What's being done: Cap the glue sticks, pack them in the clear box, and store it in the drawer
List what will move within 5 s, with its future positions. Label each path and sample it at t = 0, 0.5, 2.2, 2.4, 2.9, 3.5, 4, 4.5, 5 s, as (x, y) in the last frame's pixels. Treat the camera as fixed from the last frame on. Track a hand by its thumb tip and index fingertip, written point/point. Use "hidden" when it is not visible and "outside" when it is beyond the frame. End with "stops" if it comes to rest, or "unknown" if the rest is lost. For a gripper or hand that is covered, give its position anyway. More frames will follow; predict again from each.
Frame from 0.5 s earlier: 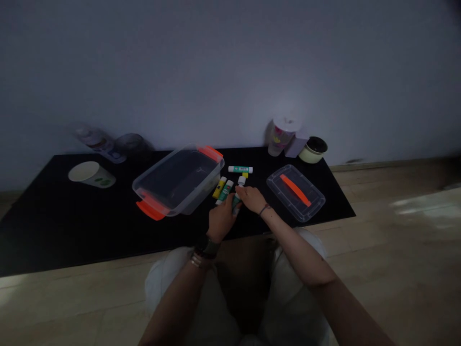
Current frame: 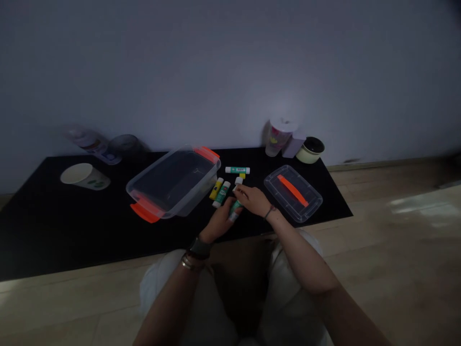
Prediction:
bunch of green and white glue sticks: (236, 209) (231, 206) (180, 156) (175, 166) hidden hidden (173, 204) stops
white glue stick cap: (237, 190) (237, 190) (237, 190) (237, 190) (237, 190) (237, 190) (237, 190) (239, 192) (248, 189)
left hand: (240, 209)/(240, 204) (237, 205)/(239, 203) (184, 153)/(154, 135) (179, 157)/(170, 152) unknown
right hand: (235, 193)/(235, 197) (231, 190)/(234, 196) (238, 179)/(235, 181) (236, 181)/(235, 182) (232, 185)/(234, 184) (232, 185)/(235, 183) (243, 180)/(243, 179) (242, 196)/(236, 188) (244, 192)/(246, 187)

